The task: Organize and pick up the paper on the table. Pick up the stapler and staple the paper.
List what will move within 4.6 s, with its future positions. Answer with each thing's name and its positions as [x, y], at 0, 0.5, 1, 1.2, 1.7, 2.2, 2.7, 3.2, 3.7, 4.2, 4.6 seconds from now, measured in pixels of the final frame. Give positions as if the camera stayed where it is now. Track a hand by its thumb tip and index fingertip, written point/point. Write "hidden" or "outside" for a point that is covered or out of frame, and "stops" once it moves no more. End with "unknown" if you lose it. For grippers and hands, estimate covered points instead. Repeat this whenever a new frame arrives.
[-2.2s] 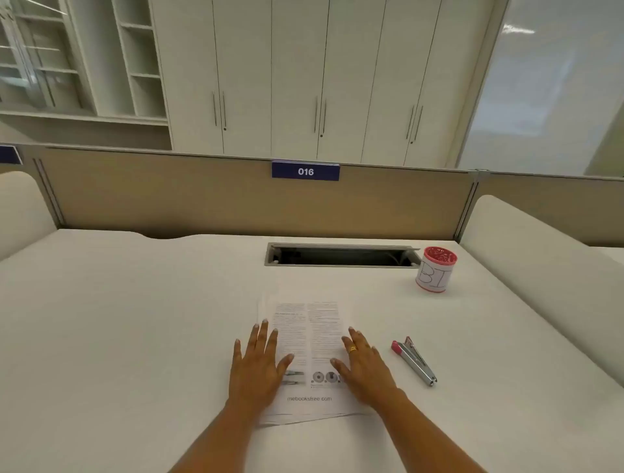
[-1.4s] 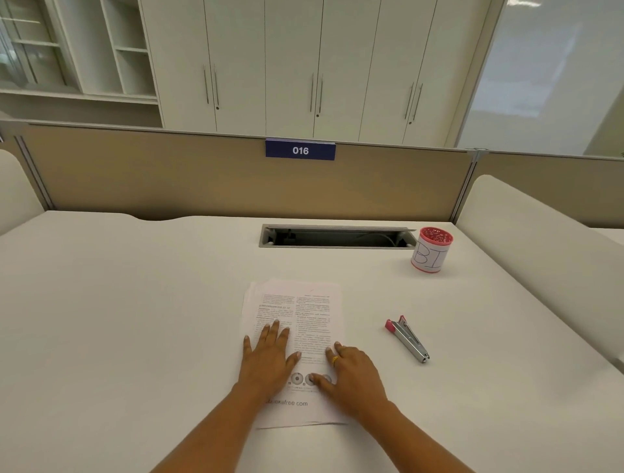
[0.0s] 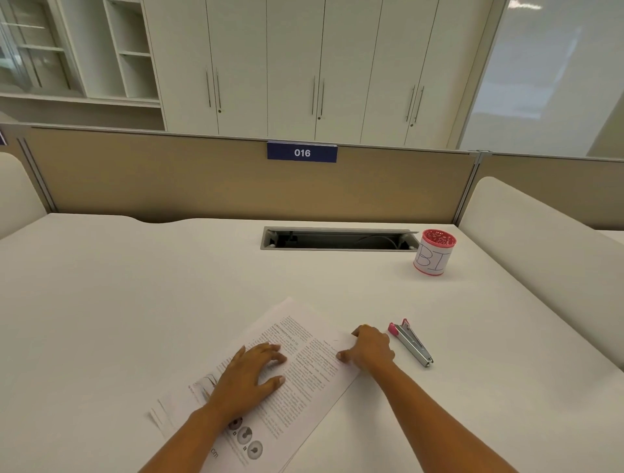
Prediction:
stack of printed papers: [261, 382] [259, 375] [250, 375] [264, 369] [307, 321] [305, 297] [313, 305] [301, 337] stops
silver and pink stapler: [411, 343] [411, 343] [411, 343] [411, 343] [411, 343] [411, 343] [411, 343] [411, 343] [402, 348] [387, 356] [386, 348]
left hand: [285, 372]/[289, 354] [328, 387]/[310, 341] [335, 351]/[309, 306] [340, 327]/[319, 291] [300, 260]/[303, 273] [282, 289]/[280, 276] [268, 325]/[270, 314] [257, 370]/[256, 357] [277, 376]/[260, 353] [270, 372]/[262, 360] [269, 365]/[268, 362]
right hand: [335, 352]/[355, 332] [338, 349]/[343, 340] [335, 296]/[309, 314] [319, 292]/[306, 291] [304, 307]/[293, 287] [365, 301]/[345, 325] [358, 298]/[364, 285] [381, 336]/[379, 345] [397, 345]/[392, 332] [383, 351]/[385, 337] [376, 341]/[388, 348]

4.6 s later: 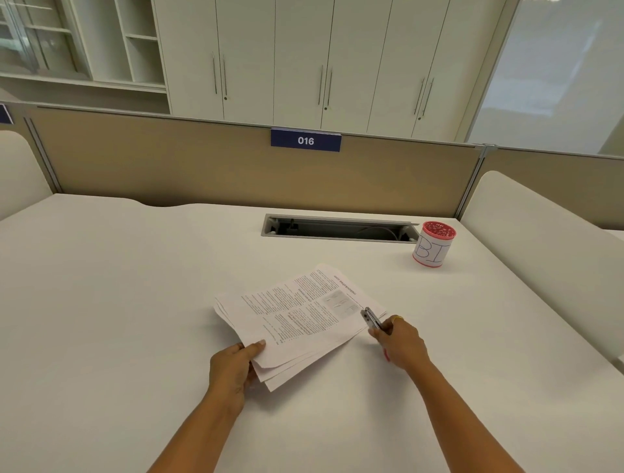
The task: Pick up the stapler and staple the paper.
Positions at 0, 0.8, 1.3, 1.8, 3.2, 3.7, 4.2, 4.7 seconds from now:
stack of printed papers: [299, 317] [308, 316] [310, 315] [311, 318] [308, 316] [310, 316] [312, 325] [316, 327]
silver and pink stapler: [377, 329] [326, 350] [303, 348] [296, 351] [296, 364] [294, 368] [292, 366] [289, 365]
left hand: [265, 345]/[264, 342] [282, 336]/[282, 331] [279, 334]/[282, 334] [278, 339]/[279, 337] [278, 341]/[279, 338] [276, 342]/[279, 346] [268, 347]/[273, 356] [273, 351]/[275, 355]
right hand: [371, 327]/[382, 333] [313, 331]/[312, 329] [295, 341]/[292, 320] [291, 342]/[285, 323] [287, 339]/[282, 338] [286, 340]/[279, 343] [285, 357]/[285, 341] [281, 354]/[281, 339]

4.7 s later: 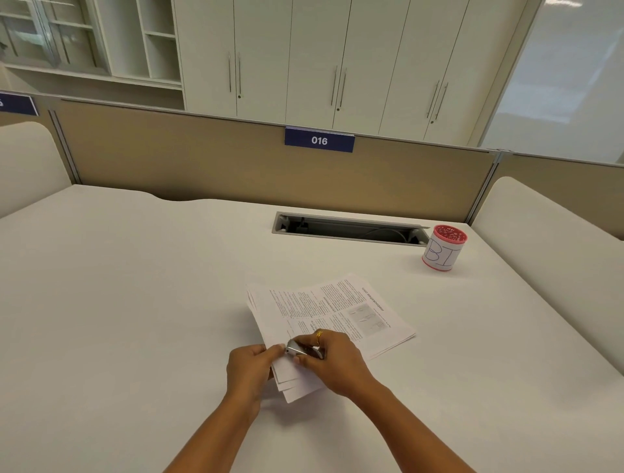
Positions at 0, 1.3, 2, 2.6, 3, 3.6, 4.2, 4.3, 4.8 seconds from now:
silver and pink stapler: [309, 352] [306, 356] [302, 355] [309, 353] [306, 352] [306, 348] [309, 337] stops
left hand: [282, 345]/[284, 349] [283, 347]/[280, 353] [282, 340]/[278, 345] [279, 342]/[277, 341] [280, 342]/[277, 337] [282, 341]/[278, 337] [286, 328]/[283, 324] stops
right hand: [291, 348]/[291, 334] [286, 352]/[282, 336] [285, 352]/[278, 335] [291, 352]/[289, 335] [286, 348]/[285, 334] [288, 342]/[285, 328] [290, 334]/[289, 317] [291, 334]/[289, 316] [291, 338]/[285, 323]

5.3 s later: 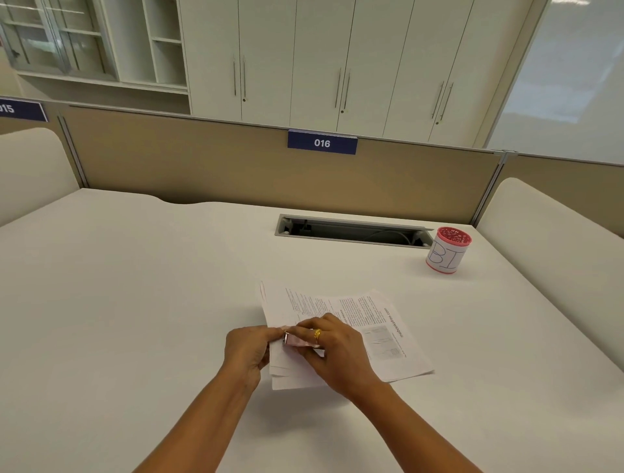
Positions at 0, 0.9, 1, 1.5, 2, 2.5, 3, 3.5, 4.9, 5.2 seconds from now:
stack of printed papers: [338, 330] [338, 330] [338, 330] [339, 335] [340, 338] [341, 345] [341, 346] [343, 347] [340, 341] [339, 340]
silver and pink stapler: [305, 341] [311, 344] [311, 344] [306, 347] [303, 347] [295, 349] [286, 354] [284, 355] [313, 356] [312, 362]
left hand: [285, 330]/[281, 329] [287, 338]/[280, 335] [284, 340]/[279, 337] [280, 331]/[276, 334] [280, 324]/[277, 335] [278, 330]/[275, 337] [277, 336]/[272, 340] [278, 341]/[275, 345] [285, 357]/[280, 357] [282, 356]/[277, 357]
right hand: [292, 342]/[285, 328] [293, 342]/[292, 324] [294, 342]/[292, 325] [288, 346]/[285, 330] [284, 345]/[281, 327] [282, 352]/[278, 340] [283, 357]/[276, 342] [286, 360]/[276, 347] [299, 364]/[302, 345] [296, 360]/[298, 338]

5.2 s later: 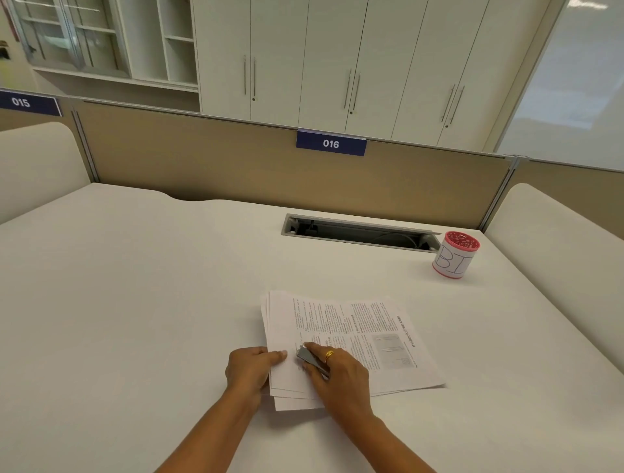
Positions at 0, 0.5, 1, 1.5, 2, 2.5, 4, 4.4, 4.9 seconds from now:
stack of printed papers: [343, 342] [346, 344] [345, 343] [336, 338] [331, 333] [333, 338] [332, 339] [331, 338] [337, 342]
silver and pink stapler: [316, 363] [311, 366] [307, 366] [304, 365] [308, 361] [305, 365] [301, 368] [301, 365] [303, 349]
left hand: [286, 356]/[281, 356] [285, 353]/[280, 353] [287, 356]/[282, 352] [286, 355]/[283, 352] [286, 353]/[283, 348] [287, 360]/[281, 355] [281, 371]/[281, 366] [282, 370]/[283, 365] [282, 366]/[280, 364]
right hand: [299, 360]/[303, 338] [295, 362]/[295, 344] [291, 362]/[289, 344] [289, 361]/[287, 342] [290, 358]/[293, 343] [290, 361]/[289, 345] [285, 364]/[284, 347] [286, 364]/[288, 349] [298, 352]/[285, 348]

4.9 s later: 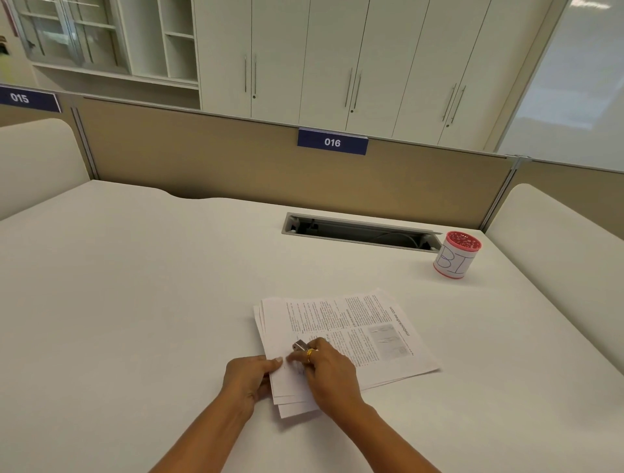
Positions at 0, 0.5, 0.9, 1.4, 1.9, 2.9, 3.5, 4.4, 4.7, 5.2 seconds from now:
stack of printed papers: [338, 342] [340, 343] [336, 341] [338, 343] [340, 344] [337, 341] [328, 333] [320, 327] stops
silver and pink stapler: [304, 349] [300, 349] [296, 349] [302, 346] [308, 371] [303, 371] [303, 369] [301, 367] [302, 372] [305, 376]
right hand: [299, 352]/[286, 348] [288, 352]/[286, 345] [283, 391]/[289, 383] [294, 350]/[288, 344] [299, 368]/[293, 352] [291, 369]/[286, 352] [287, 367]/[285, 353] [286, 360]/[285, 348] stops

